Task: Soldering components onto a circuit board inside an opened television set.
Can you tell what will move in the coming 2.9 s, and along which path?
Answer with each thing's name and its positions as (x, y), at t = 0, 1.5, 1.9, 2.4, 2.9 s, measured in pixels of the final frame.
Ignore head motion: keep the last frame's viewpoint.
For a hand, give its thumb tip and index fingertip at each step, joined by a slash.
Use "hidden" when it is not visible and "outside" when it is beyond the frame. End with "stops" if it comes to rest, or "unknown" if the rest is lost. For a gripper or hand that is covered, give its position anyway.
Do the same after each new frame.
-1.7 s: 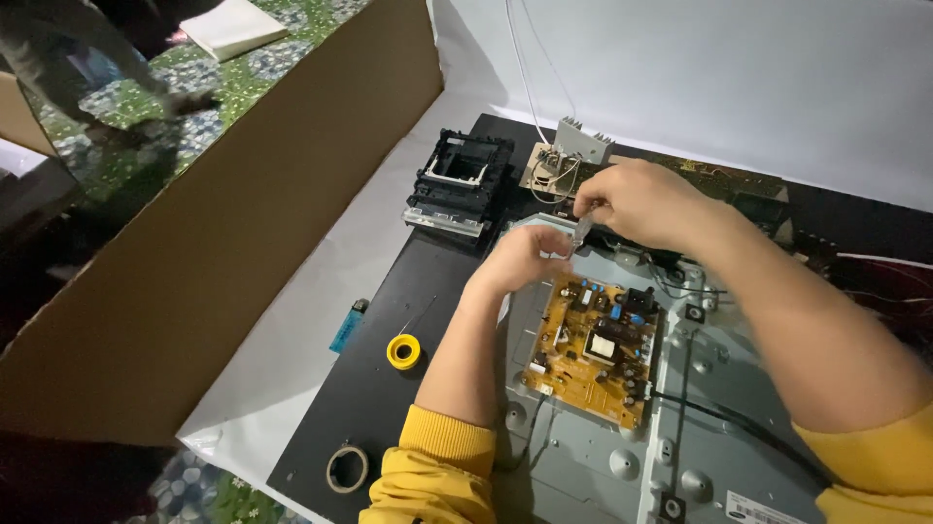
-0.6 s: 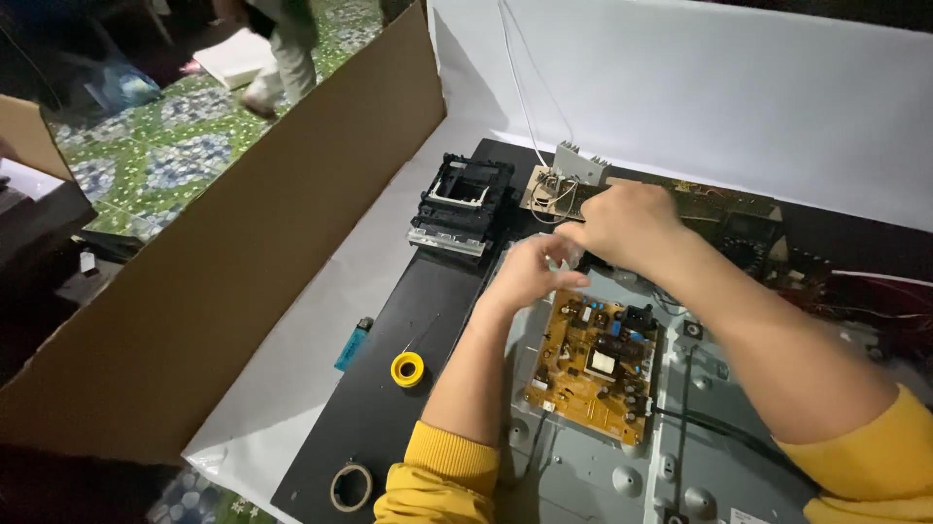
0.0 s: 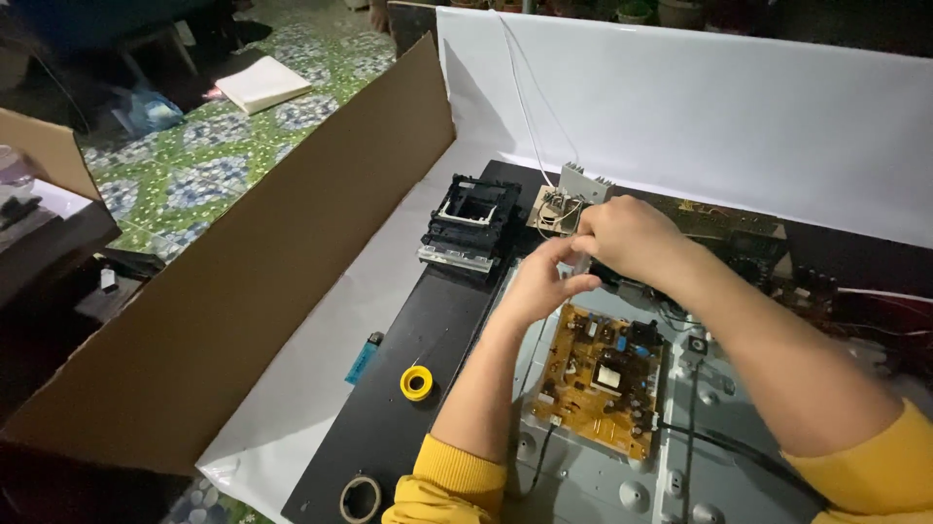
left hand: (597, 286)/(584, 259) (585, 277)/(590, 233) (596, 286)/(594, 237) (598, 279)/(589, 246) (568, 312)/(568, 303)
right hand: (580, 243)/(588, 242) (588, 251)/(598, 257) (586, 245)/(599, 247) (586, 253)/(599, 251) (597, 245)/(610, 245)

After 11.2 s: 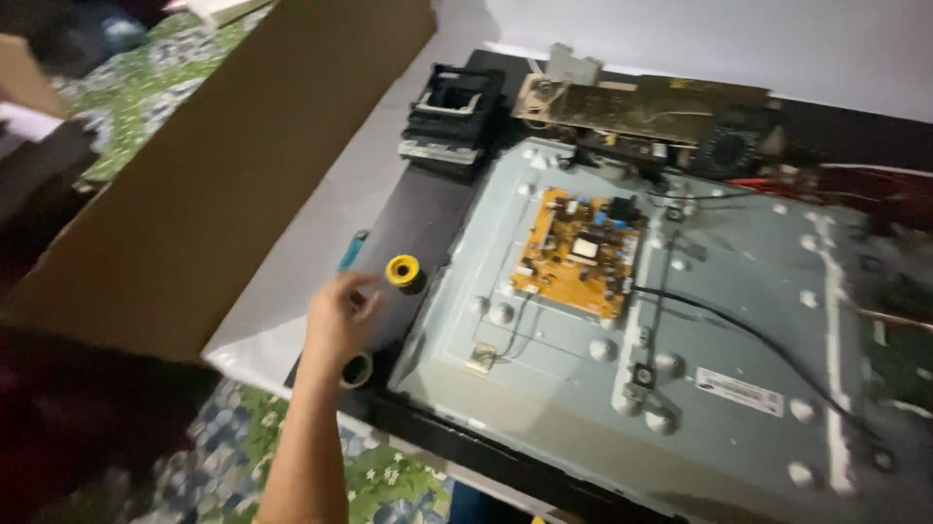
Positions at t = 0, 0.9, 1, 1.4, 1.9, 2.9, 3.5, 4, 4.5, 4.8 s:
yellow solder wire spool: (402, 271) (395, 262) (429, 263) (646, 321) (632, 306) hidden hidden (776, 512) (563, 191) (557, 173)
white and grey soldering iron: hidden (893, 281) (912, 294) (805, 302) (822, 309) outside outside outside (826, 199) (806, 190)
left hand: (381, 297)/(370, 286) (389, 269)/(379, 265) (418, 272)/(408, 264) (632, 330)/(621, 326) (616, 318)/(602, 317) unknown

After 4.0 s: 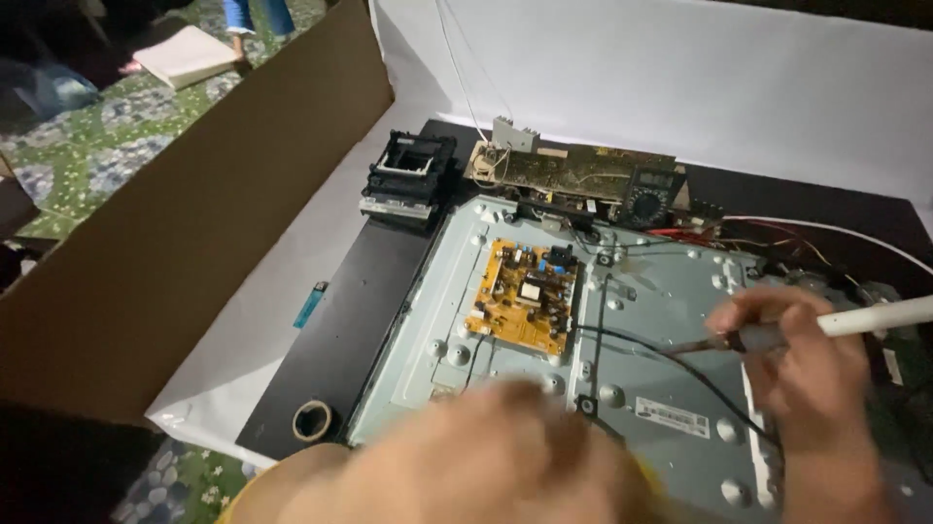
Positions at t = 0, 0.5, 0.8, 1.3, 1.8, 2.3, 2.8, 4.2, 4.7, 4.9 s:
yellow solder wire spool: (650, 483) (505, 245) (500, 230) (533, 236) (502, 249) hidden hidden hidden hidden hidden
white and grey soldering iron: (831, 325) (711, 251) (697, 244) (678, 237) (668, 250) (651, 260) (643, 264) (637, 268) stops
left hand: (612, 461)/(612, 475) (499, 245)/(511, 230) (497, 229)/(506, 215) (534, 233)/(543, 216) (502, 245)/(510, 234) (514, 261)/(520, 262) (528, 270)/(532, 267) stops
right hand: (790, 310)/(744, 303) (653, 247)/(655, 239) (656, 235)/(646, 240) (637, 235)/(628, 225) (617, 258)/(621, 254) (597, 265)/(607, 260) (594, 268)/(602, 262) (588, 269)/(598, 264) stops

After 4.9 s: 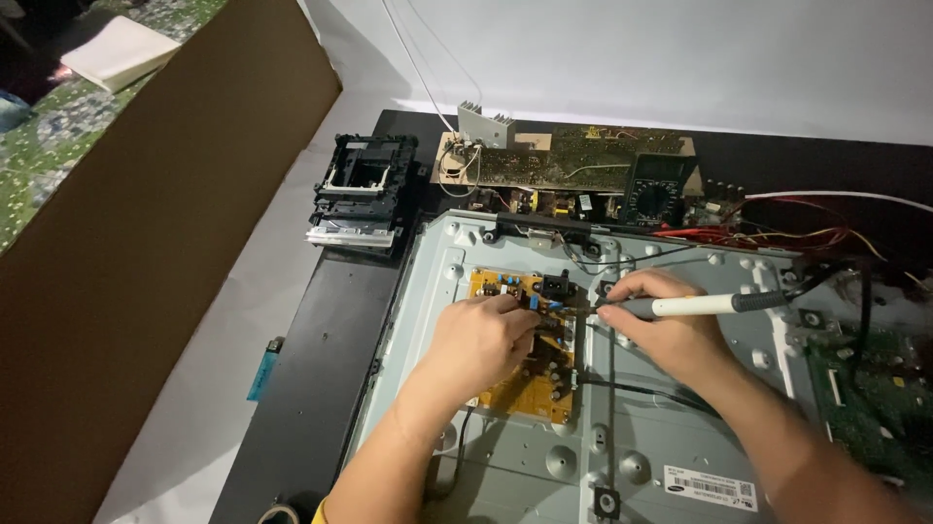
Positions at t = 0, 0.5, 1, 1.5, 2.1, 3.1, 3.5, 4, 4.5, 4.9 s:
white and grey soldering iron: (668, 307) (667, 307) (668, 307) (668, 308) (668, 309) (659, 325) (656, 328) stops
right hand: (604, 310)/(612, 299) (604, 308)/(611, 299) (605, 308)/(610, 298) (604, 310)/(611, 299) (604, 311)/(609, 300) (596, 318)/(600, 310) (593, 321)/(596, 311) stops

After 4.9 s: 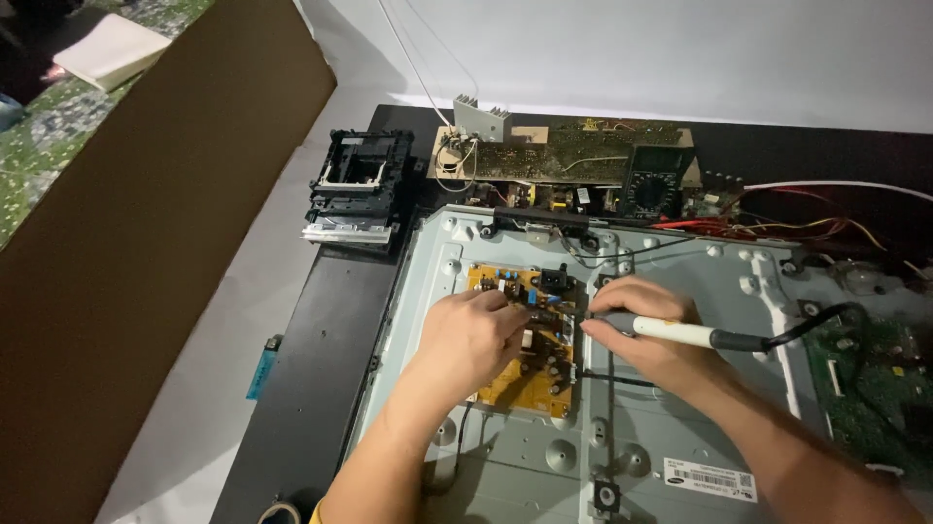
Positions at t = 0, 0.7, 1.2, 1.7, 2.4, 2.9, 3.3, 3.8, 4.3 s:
left hand: (523, 327)/(515, 323) (522, 326)/(518, 321) (523, 328)/(519, 319) (521, 326)/(518, 319) (514, 324)/(513, 316) (518, 328)/(513, 322) (519, 326)/(515, 320) (506, 322)/(502, 318) (501, 318)/(501, 320)

